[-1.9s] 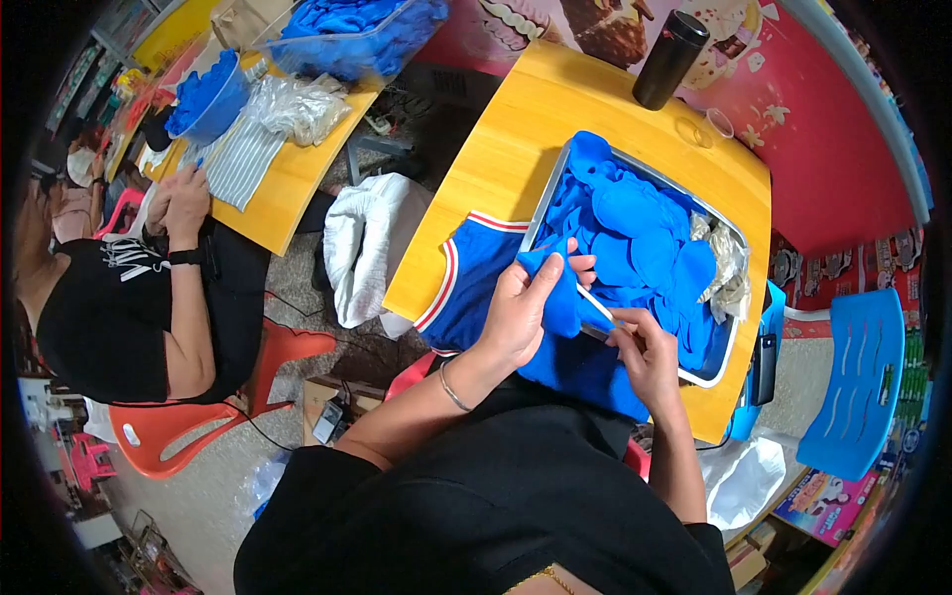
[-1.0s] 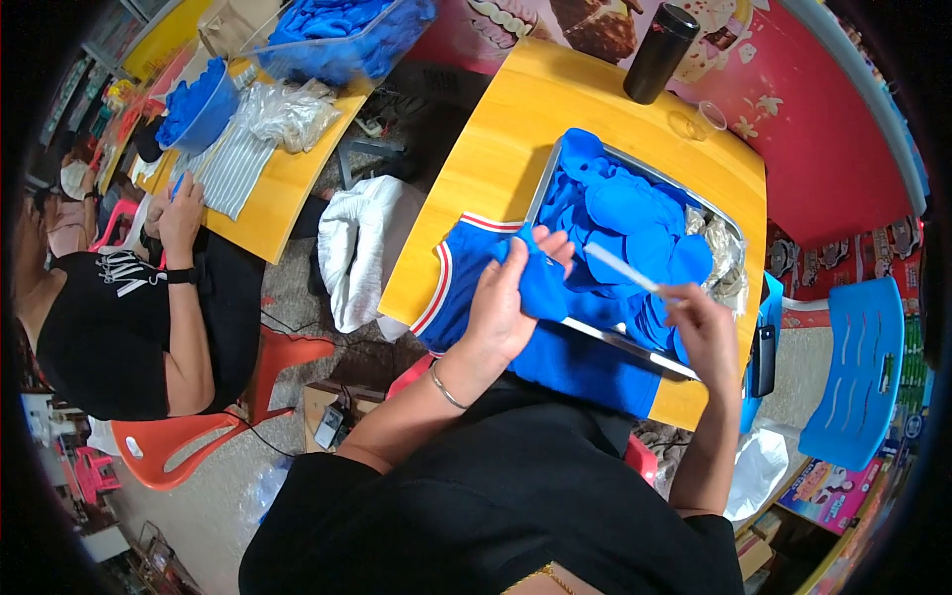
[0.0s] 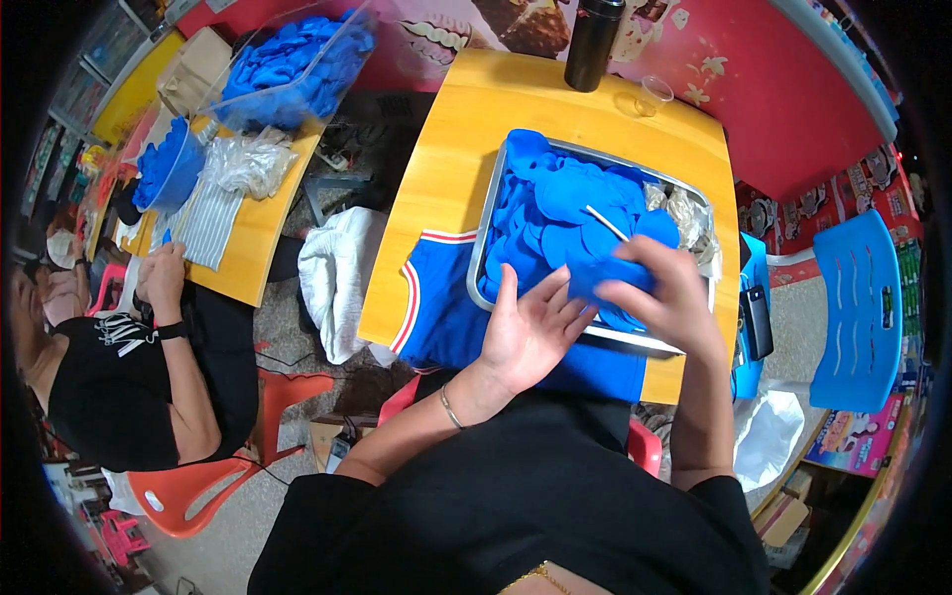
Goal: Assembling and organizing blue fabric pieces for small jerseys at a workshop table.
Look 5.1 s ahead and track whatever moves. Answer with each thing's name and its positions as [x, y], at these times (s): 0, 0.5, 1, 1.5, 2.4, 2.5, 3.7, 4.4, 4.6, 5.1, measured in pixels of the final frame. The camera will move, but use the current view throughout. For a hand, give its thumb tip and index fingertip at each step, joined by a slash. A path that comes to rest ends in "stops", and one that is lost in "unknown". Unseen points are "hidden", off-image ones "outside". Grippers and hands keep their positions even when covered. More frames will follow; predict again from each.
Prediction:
blue fabric piece: [608, 283] [621, 320] [580, 301] [575, 302] [515, 308] [515, 308] [503, 310] [496, 299] [502, 299] [514, 297]
thin pale stick: [620, 235] [620, 235] [620, 235] [620, 235] [597, 300] [598, 301] [576, 324] [564, 317] [561, 325] [553, 312]
left hand: [509, 254]/[580, 248] [503, 255]/[579, 254] [560, 298]/[576, 274] [553, 287]/[570, 266] [485, 271]/[523, 255] [484, 270]/[524, 254] [484, 263]/[517, 253] [491, 269]/[504, 240] [518, 291]/[516, 247] [503, 268]/[519, 235]
right hand: [614, 270]/[628, 266] [640, 325]/[640, 307] [596, 286]/[606, 274] [593, 300]/[598, 292] [647, 311]/[640, 300] [646, 314]/[638, 302] [612, 340]/[605, 326] [604, 338]/[600, 325] [596, 347]/[592, 333] [586, 340]/[573, 312]

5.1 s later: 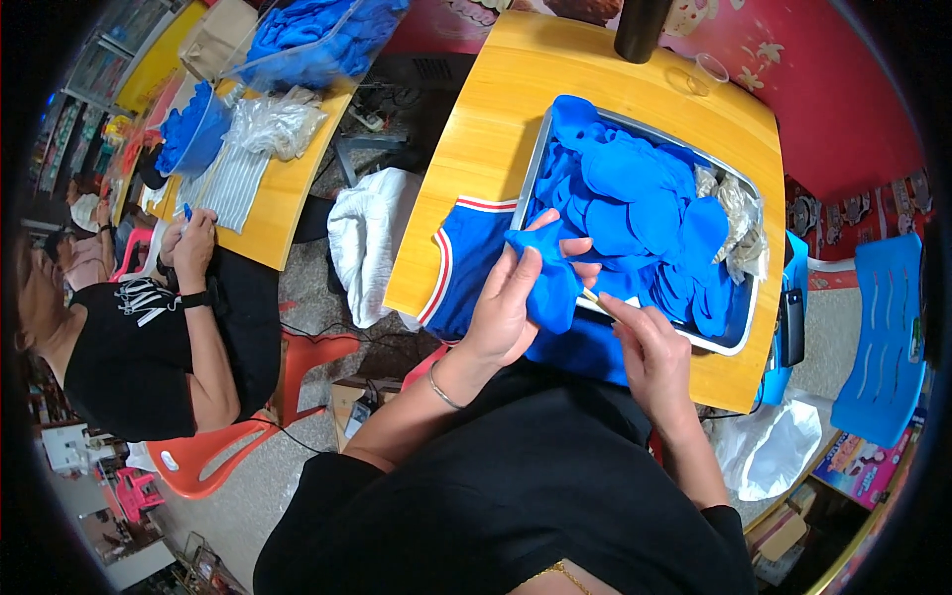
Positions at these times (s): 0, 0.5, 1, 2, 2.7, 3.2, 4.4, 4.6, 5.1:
blue fabric piece: [550, 278] [552, 279] [542, 271] [548, 271] [546, 257] [566, 258] [603, 267] [649, 275] [633, 286]
thin pale stick: [592, 297] [588, 301] [583, 291] [589, 310] [685, 242] [697, 243] stops
left hand: [541, 246]/[560, 210] [557, 254]/[544, 196] [524, 233]/[548, 198] [562, 236]/[564, 214] [537, 212]/[551, 199] [538, 235]/[553, 209] [570, 265]/[575, 249] [561, 254]/[593, 248] [592, 270]/[629, 257]
right hand: [622, 329]/[611, 298] [620, 330]/[606, 298] [619, 317]/[603, 289] [597, 331]/[590, 299] [705, 282]/[699, 252] [564, 275]/[583, 248] [599, 271]/[612, 254] [663, 283]/[670, 252] [632, 289]/[642, 267]

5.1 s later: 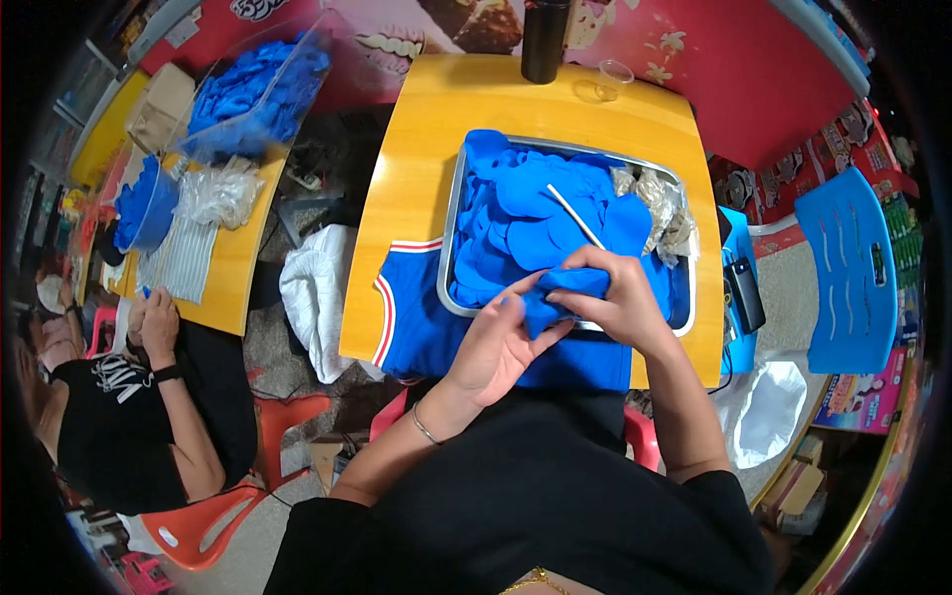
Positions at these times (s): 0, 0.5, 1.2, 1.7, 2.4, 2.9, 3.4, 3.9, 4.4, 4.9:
blue fabric piece: [559, 293] [544, 312] [558, 329] [555, 348] [539, 359] [537, 359] [535, 355] [526, 354] [526, 357] [523, 361]
left hand: [516, 287]/[551, 267] [529, 322]/[541, 292] [532, 349]/[553, 339] [542, 366]/[541, 347] [529, 369]/[525, 362] [525, 364]/[524, 357] [526, 358]/[525, 348] [523, 358]/[520, 348] stops
right hand: [560, 296]/[565, 274] [574, 321]/[561, 291] [584, 338]/[580, 328] [584, 352]/[584, 343] [555, 371]/[565, 364] [557, 363]/[564, 353] [560, 357]/[562, 347] [548, 359]/[550, 348] [549, 361]/[555, 352] [542, 363]/[546, 353]

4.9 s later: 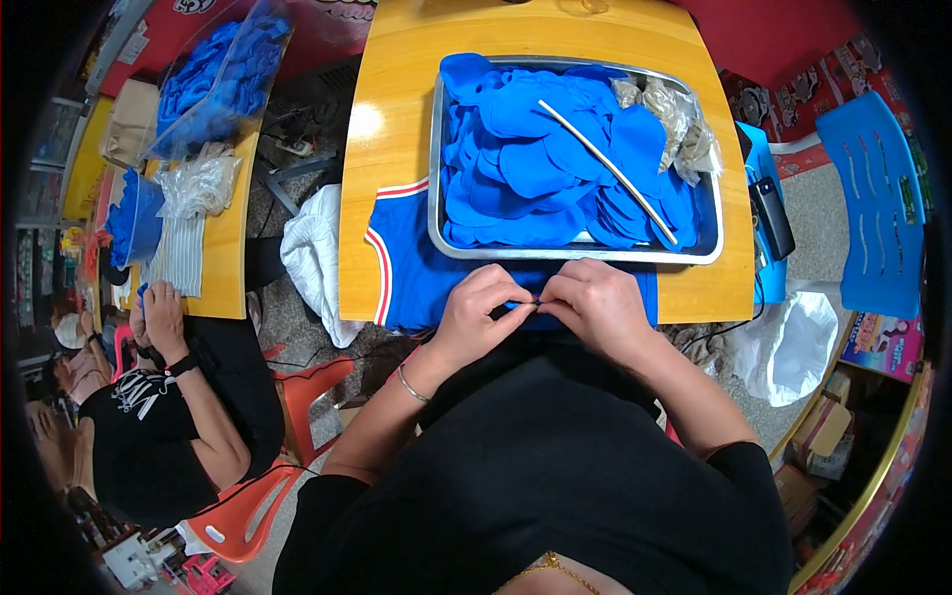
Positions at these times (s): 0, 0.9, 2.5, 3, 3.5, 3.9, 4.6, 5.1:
blue fabric piece: [534, 303] [581, 312] [809, 355] hidden hidden hidden hidden hidden
left hand: [530, 303]/[528, 296] [561, 272]/[568, 273] unknown
right hand: [555, 304]/[559, 292] [583, 295]/[589, 294] [819, 353]/[817, 358] [775, 338]/[775, 344] [800, 316]/[798, 316] [820, 310]/[809, 319] [760, 154]/[777, 175] [732, 130]/[741, 143]

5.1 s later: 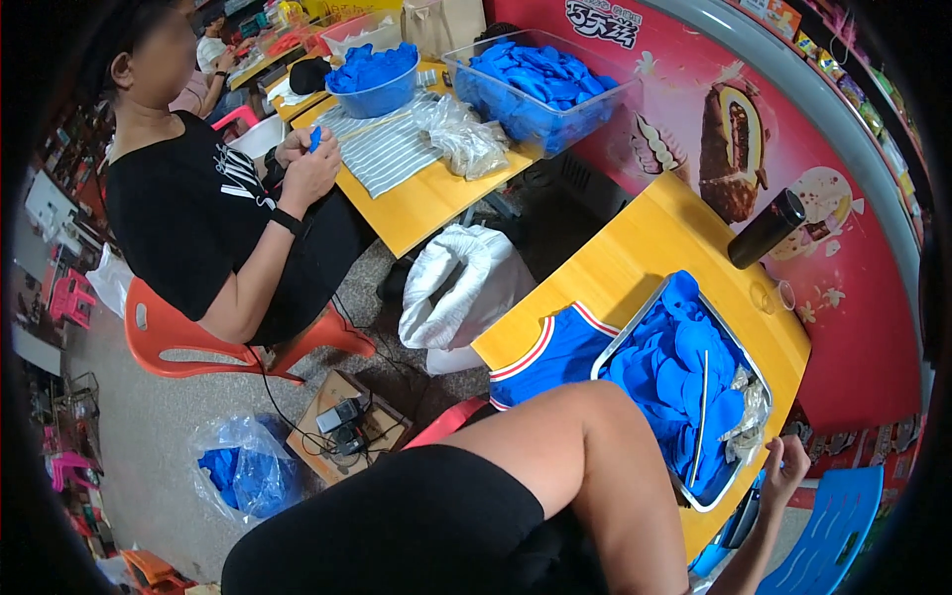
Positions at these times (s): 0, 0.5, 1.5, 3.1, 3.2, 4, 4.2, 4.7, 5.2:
blue fabric piece: hidden hidden hidden [655, 447] [651, 441] [642, 430] [634, 405] [634, 410] [631, 397]
right hand: [776, 439]/[775, 450] [683, 428]/[689, 432] [713, 453]/[719, 453] [667, 446]/[674, 435] [660, 443]/[664, 437] [645, 436]/[653, 422] [640, 435]/[663, 429] [626, 427]/[638, 432] [632, 413]/[641, 416]

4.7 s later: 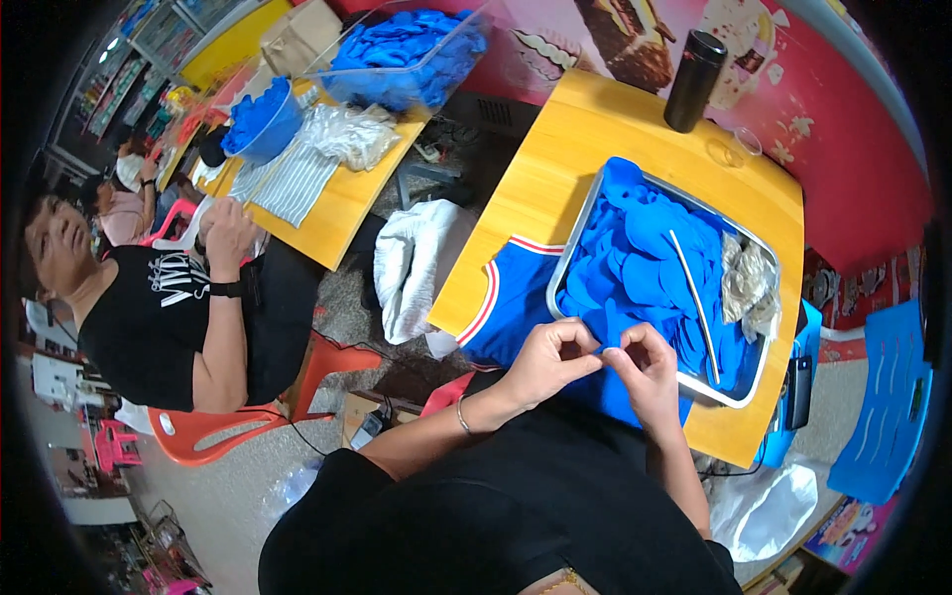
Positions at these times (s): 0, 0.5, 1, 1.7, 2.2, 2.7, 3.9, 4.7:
blue fabric piece: [610, 327] [600, 315] [595, 319] [595, 309] [569, 305] [562, 308] [573, 312] [572, 317]
left hand: [607, 354]/[593, 356] [594, 329]/[593, 330] [599, 337]/[593, 332] [588, 332]/[595, 332] [585, 329]/[577, 324] [570, 323]/[565, 310] [572, 324]/[569, 319] [574, 328]/[568, 327]
right hand: [607, 349]/[624, 349] [610, 331]/[621, 331] [607, 333]/[607, 328] [607, 335]/[602, 306] [594, 331]/[595, 323] [587, 336]/[594, 328] [591, 317]/[599, 299] [596, 315]/[602, 314]

